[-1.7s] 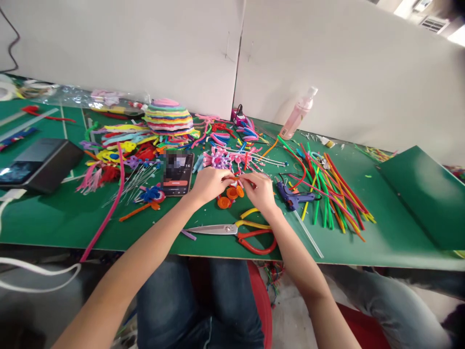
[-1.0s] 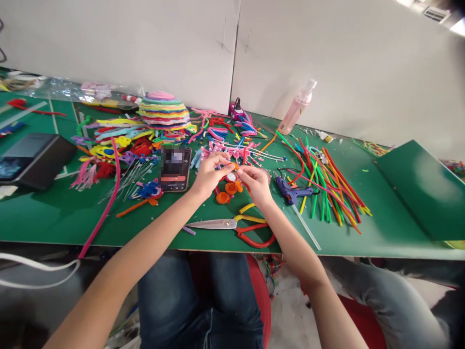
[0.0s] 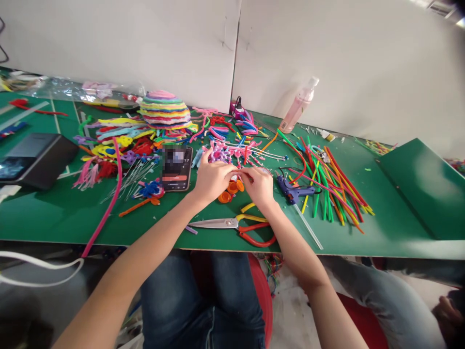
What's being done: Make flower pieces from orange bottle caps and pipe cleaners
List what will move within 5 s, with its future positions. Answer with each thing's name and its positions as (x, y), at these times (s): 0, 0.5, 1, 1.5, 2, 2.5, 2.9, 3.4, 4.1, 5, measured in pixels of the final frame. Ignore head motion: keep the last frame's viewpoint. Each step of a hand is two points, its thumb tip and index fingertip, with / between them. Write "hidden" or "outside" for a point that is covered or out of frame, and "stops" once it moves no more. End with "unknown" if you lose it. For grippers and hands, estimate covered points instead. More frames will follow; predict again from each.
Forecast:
left hand: (239, 171)/(242, 175) (238, 163)/(237, 166) (238, 162)/(236, 164) (240, 162)/(237, 164) (243, 167)/(244, 169) (234, 170)/(235, 173) (240, 169)/(237, 169) (239, 165)/(238, 165) (239, 174)/(240, 173) (235, 175)/(238, 174)

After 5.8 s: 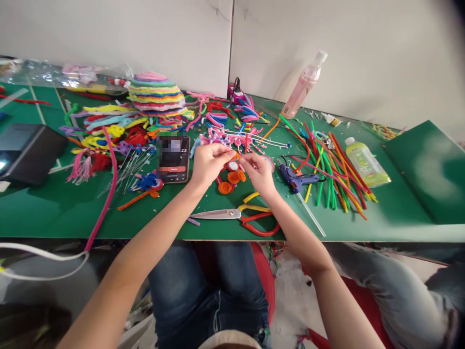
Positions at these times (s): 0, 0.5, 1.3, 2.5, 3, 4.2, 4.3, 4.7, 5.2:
left hand: (238, 152)/(234, 154) (240, 151)/(237, 153) (238, 165)/(237, 164) (240, 152)/(240, 153) (241, 165)/(238, 163) (246, 159)/(238, 157) (245, 160)/(236, 158) (246, 162)/(242, 160) (243, 160)/(238, 158)
right hand: (240, 158)/(239, 163) (236, 160)/(236, 159) (238, 165)/(237, 165) (240, 156)/(240, 160) (234, 166)/(236, 167) (240, 159)/(240, 160) (241, 158)/(241, 159) (241, 158)/(242, 160) (240, 162)/(241, 156)

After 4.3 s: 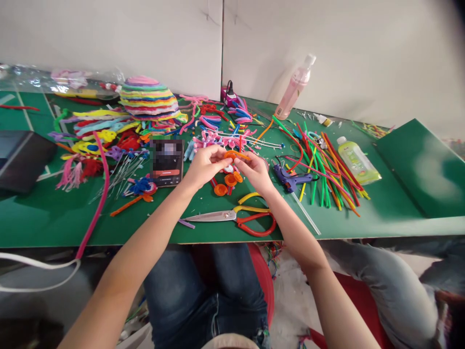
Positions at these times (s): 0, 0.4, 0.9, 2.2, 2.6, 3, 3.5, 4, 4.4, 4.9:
orange pipe cleaner coil: (233, 155) (235, 159) (233, 157) (236, 163) (235, 161) (233, 162) (231, 156) (232, 157) (232, 165) (230, 165)
left hand: (238, 162)/(230, 160) (239, 164)/(236, 161) (236, 162)/(232, 160) (234, 164)/(233, 171) (238, 164)/(236, 165) (234, 166)/(230, 169) (229, 156)/(227, 159) (233, 160)/(230, 163) (231, 166)/(232, 166) (229, 163)/(231, 164)

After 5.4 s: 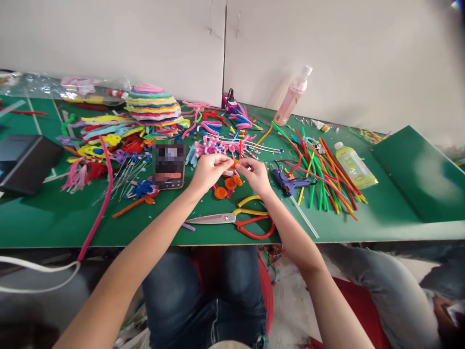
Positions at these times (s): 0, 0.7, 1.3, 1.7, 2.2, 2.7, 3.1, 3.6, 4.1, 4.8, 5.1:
orange pipe cleaner coil: (235, 164) (232, 165) (234, 160) (236, 161) (236, 164) (237, 164) (236, 162) (233, 164) (231, 161) (238, 170) (242, 175)
blue hot glue gun: (288, 184) (288, 184) (288, 184) (288, 184) (288, 184) (288, 184) (284, 180) (285, 181) (262, 166) (264, 165) (266, 164)
left hand: (236, 161)/(234, 163) (229, 163)/(230, 164) (235, 157)/(231, 160) (241, 162)/(235, 164) (238, 166)/(235, 168) (240, 167)/(235, 169) (236, 163)/(234, 166) (231, 160)/(231, 162) (230, 158)/(229, 158) (241, 168)/(234, 168) (248, 173)/(243, 173)
right hand: (235, 164)/(235, 167) (234, 166)/(233, 168) (236, 159)/(235, 162) (240, 156)/(238, 163) (237, 160)/(237, 167) (239, 160)/(240, 169) (287, 186)/(279, 184) (298, 186)/(284, 176) (253, 172)/(259, 172) (247, 173)/(251, 172) (247, 173)/(248, 174)

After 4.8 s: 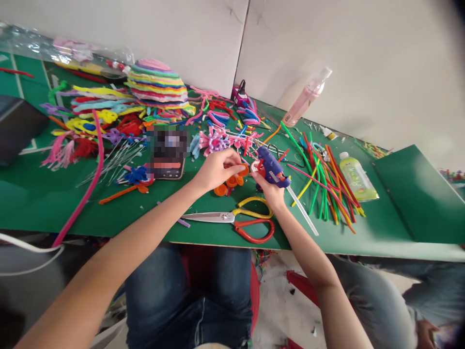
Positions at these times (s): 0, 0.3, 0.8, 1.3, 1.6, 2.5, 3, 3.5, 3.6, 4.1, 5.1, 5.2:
orange pipe cleaner coil: (244, 169) (248, 174) (248, 170) (254, 176) (256, 177) (223, 180) (250, 179) (250, 187) (250, 186) (243, 165) stops
blue hot glue gun: (272, 167) (274, 166) (277, 166) (274, 165) (273, 166) (331, 163) (286, 164) (281, 166) (281, 165) (271, 178) (270, 182) (270, 182)
left hand: (248, 167)/(239, 166) (254, 173)/(248, 172) (252, 167)/(249, 166) (256, 176)/(255, 175) (257, 179)/(256, 179) (224, 178)/(225, 178) (251, 174)/(248, 178) (255, 183)/(249, 189) (255, 181)/(250, 186) (248, 160)/(241, 161) (241, 160)/(241, 160) (240, 160)/(241, 160)
right hand: (253, 173)/(256, 173) (252, 173)/(252, 174) (259, 169)/(260, 174) (258, 171)/(258, 172) (257, 171)/(257, 170) (312, 158)/(315, 162) (266, 172)/(270, 171) (258, 173)/(263, 172) (259, 172)/(264, 172) (259, 176)/(263, 178) (261, 182)/(266, 181) (261, 181)/(266, 182)

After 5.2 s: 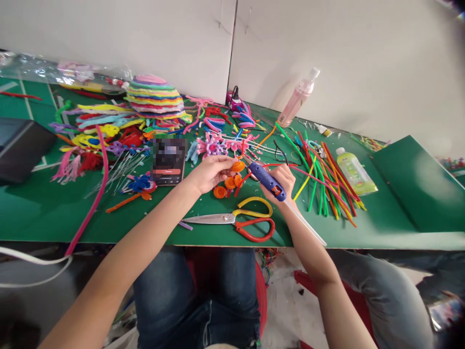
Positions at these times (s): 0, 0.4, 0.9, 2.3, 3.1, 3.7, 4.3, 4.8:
blue hot glue gun: (267, 181) (268, 182) (268, 181) (291, 180) stops
right hand: (258, 181)/(264, 182) (258, 183)/(265, 184) (260, 181)/(266, 184) (239, 163)/(236, 162) (242, 163)/(243, 164) stops

